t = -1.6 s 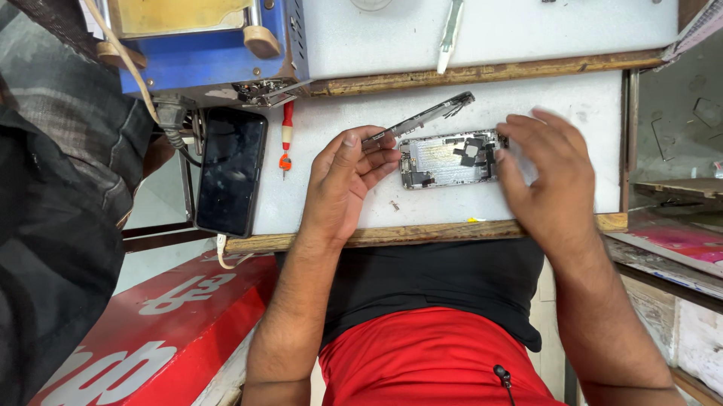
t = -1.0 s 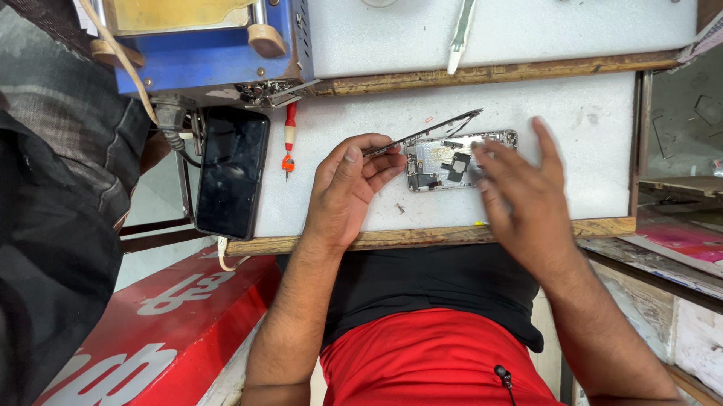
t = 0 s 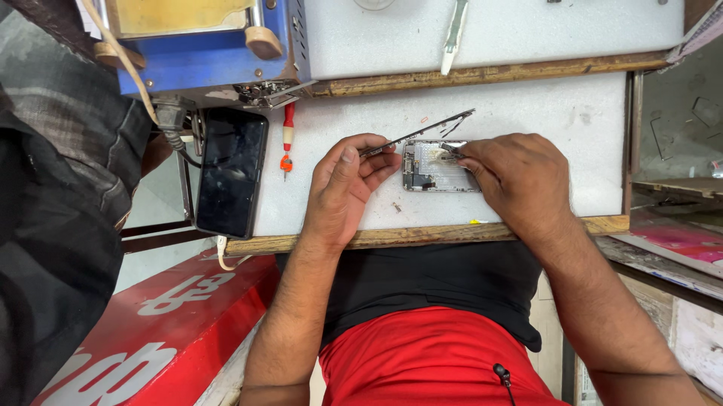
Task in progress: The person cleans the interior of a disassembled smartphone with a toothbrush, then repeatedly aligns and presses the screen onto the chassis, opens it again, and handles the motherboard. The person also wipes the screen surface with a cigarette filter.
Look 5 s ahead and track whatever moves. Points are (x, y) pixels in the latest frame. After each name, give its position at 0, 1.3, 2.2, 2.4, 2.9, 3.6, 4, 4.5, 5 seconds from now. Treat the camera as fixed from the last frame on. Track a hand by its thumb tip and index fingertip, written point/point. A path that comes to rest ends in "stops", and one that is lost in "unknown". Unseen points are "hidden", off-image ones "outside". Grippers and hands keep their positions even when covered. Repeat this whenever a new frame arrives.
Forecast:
black phone screen assembly: (418, 132) (416, 133) (478, 167) (466, 166) (454, 166) stops
small black circuit piece with metal shield: (452, 151) (440, 172) hidden hidden hidden hidden hidden hidden hidden
left hand: (348, 151)/(382, 142) (348, 155)/(379, 143) (440, 214)/(442, 161) (433, 202)/(440, 159) (424, 204)/(436, 163) (428, 210)/(449, 174) (430, 209)/(449, 176) stops
right hand: (463, 162)/(468, 151) (456, 181)/(458, 161) (511, 204)/(521, 135) (499, 207)/(505, 141) (489, 202)/(493, 141) (500, 202)/(505, 147) stops

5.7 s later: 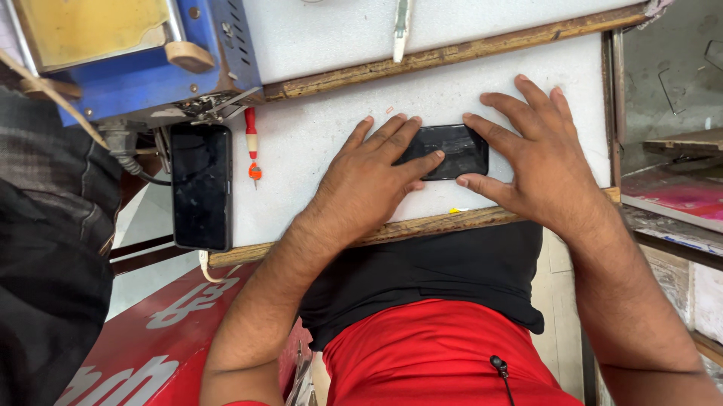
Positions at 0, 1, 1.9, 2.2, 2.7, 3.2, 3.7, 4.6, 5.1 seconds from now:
black phone screen assembly: (438, 153) (436, 151) (442, 168) (471, 164) (485, 166) (505, 148) (509, 139) (569, 105) (542, 116)
open silver phone chassis: (438, 156) (436, 157) (440, 181) (473, 176) (485, 172) (506, 159) (504, 184) (543, 178) (522, 188)
left hand: (421, 190)/(435, 157) (393, 148)/(398, 120) (400, 189)/(402, 167) (434, 213)/(442, 189) (461, 249)/(458, 210) (461, 235)/(499, 223) (500, 222)/(506, 205) (376, 210)/(382, 195) (413, 274)/(430, 273)
right hand: (461, 184)/(468, 122) (455, 188)/(455, 119) (454, 150)/(445, 124) (540, 97)/(483, 67) (563, 81)/(484, 68) (604, 59)/(511, 39) (599, 62)/(510, 65) (701, 5)/(578, 35) (683, 17)/(559, 49)

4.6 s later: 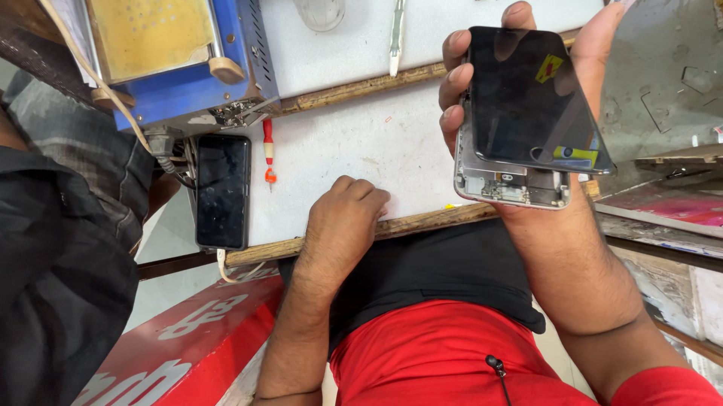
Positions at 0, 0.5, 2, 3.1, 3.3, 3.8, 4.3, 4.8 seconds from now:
black phone screen assembly: (533, 99) (512, 109) (481, 87) (668, 136) (649, 107) (669, 94) (627, 73) (576, 83)
open silver phone chassis: (512, 152) (497, 158) (481, 145) (601, 150) (592, 138) (601, 140) (581, 130) (569, 101)
left hand: (379, 212)/(384, 199) (407, 233)/(419, 221) (513, 220)/(465, 166) (521, 238)/(593, 210) (474, 237)/(547, 213) (483, 232)/(526, 164) (568, 253)/(553, 69) (539, 214)/(617, 180)
right hand: (625, 17)/(529, 41) (611, 25)/(515, 52) (597, 4)/(459, 37) outside outside outside outside outside

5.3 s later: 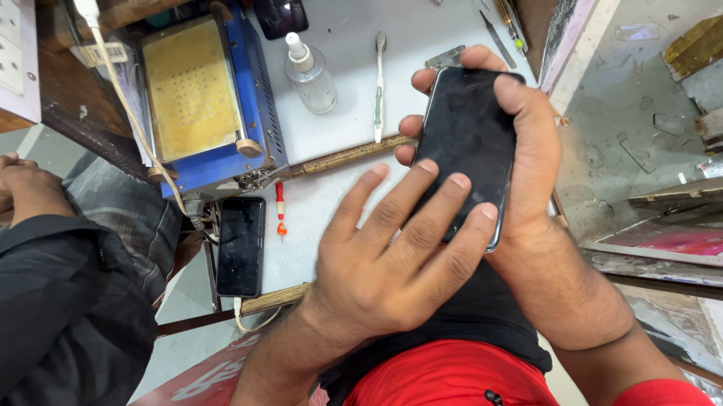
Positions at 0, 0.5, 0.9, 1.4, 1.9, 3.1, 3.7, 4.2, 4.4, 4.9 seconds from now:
black phone screen assembly: (465, 156) (451, 172) (443, 191) (429, 198) (442, 231) (466, 310) (456, 224) (439, 207) (447, 203) (440, 197)
open silver phone chassis: (465, 159) (452, 175) (444, 194) (430, 201) (442, 235) (462, 310) (459, 235) (444, 214) (449, 206) (437, 198)
left hand: (474, 235)/(485, 208) (436, 238)/(427, 194) (425, 245)/(433, 212) (394, 236)/(418, 208) (407, 264)/(427, 241) (433, 322)/(424, 273) (407, 247)/(409, 223) (405, 241)/(405, 230) (432, 248)/(438, 234) (390, 207)/(434, 197)
right hand: (518, 84)/(470, 68) (484, 146)/(478, 115) (453, 177)/(467, 144) (438, 209)/(450, 151) (452, 252)/(466, 200) (486, 309)/(475, 312) (481, 162)/(439, 193) (516, 145)/(452, 138) (516, 162)/(464, 137) (472, 143)/(430, 135)

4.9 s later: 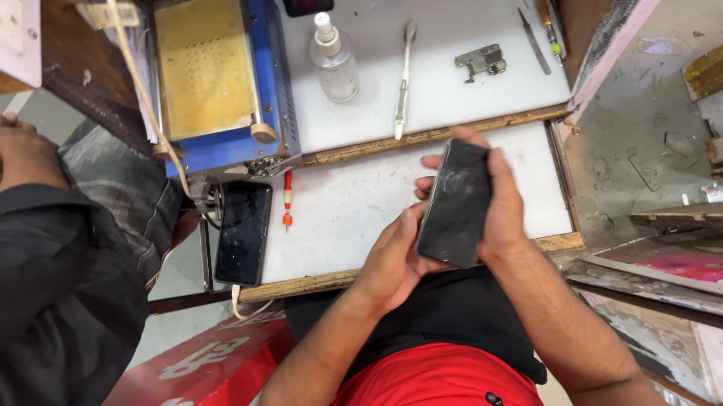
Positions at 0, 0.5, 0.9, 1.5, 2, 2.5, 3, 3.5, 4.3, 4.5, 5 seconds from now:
black phone screen assembly: (456, 203) (424, 204) (419, 200) (409, 197) (418, 202) (420, 210) (413, 211) (483, 179) (497, 172) stops
open silver phone chassis: (454, 204) (420, 207) (417, 203) (407, 202) (416, 203) (420, 213) stops
small black circuit piece with metal shield: hidden hidden hidden hidden hidden hidden hidden (423, 214) (401, 219) (399, 222) (398, 226)
left hand: (405, 210)/(451, 203) (406, 204)/(412, 169) (411, 204)/(400, 172) (417, 214)/(395, 186) (393, 208)/(403, 184) (396, 223)/(384, 185) (394, 244)/(392, 188) (392, 211)/(385, 185) (387, 227)/(396, 222) (392, 231)/(396, 231) (398, 228)/(396, 224)
right hand: (496, 150)/(452, 137) (451, 260)/(429, 222) (454, 254)/(437, 222) (457, 248)/(440, 211) (445, 201)/(432, 163) (458, 201)/(452, 176) (434, 235)/(417, 181) (473, 217)/(496, 138) (481, 212)/(512, 148) stops

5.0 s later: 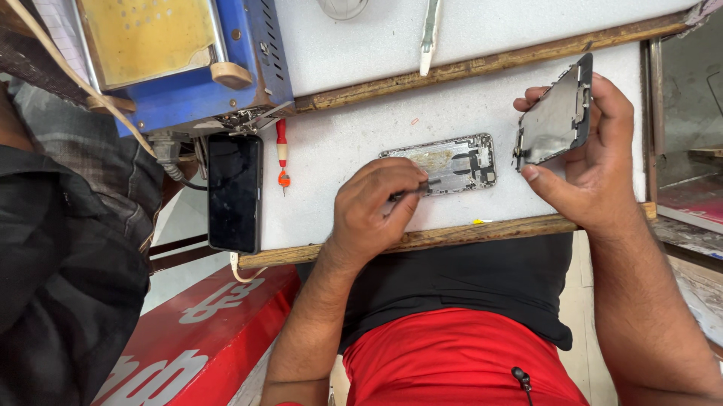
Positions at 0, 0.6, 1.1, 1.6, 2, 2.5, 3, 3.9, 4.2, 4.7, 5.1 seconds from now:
black phone screen assembly: (555, 115) (551, 117) (547, 114) (540, 116) (539, 114) (538, 116) (539, 115) (515, 125) (488, 129) (494, 122) (495, 123)
small black circuit piece with metal shield: (418, 188) (417, 169) (482, 149) (395, 154) (391, 176) (403, 177) (408, 169) (408, 169) (408, 169) (406, 172) (405, 174)
left hand: (418, 187)/(416, 183) (421, 180)/(421, 168) (477, 158)/(469, 147) (390, 160)/(394, 146) (385, 179)/(383, 166) (394, 191)/(397, 163) (365, 154)/(368, 142) (409, 224)/(411, 201) (404, 218)/(408, 200) (396, 166)/(419, 148) (395, 175)/(399, 169)
right hand: (522, 171)/(586, 84) (519, 168)/(580, 86) (517, 168)/(579, 85) (515, 171)/(565, 86) (517, 171)/(557, 88) (518, 170)/(559, 88) (516, 171)/(558, 89) (499, 169)/(538, 97) (495, 163)/(518, 104) (502, 156)/(526, 97) (502, 159)/(526, 97)

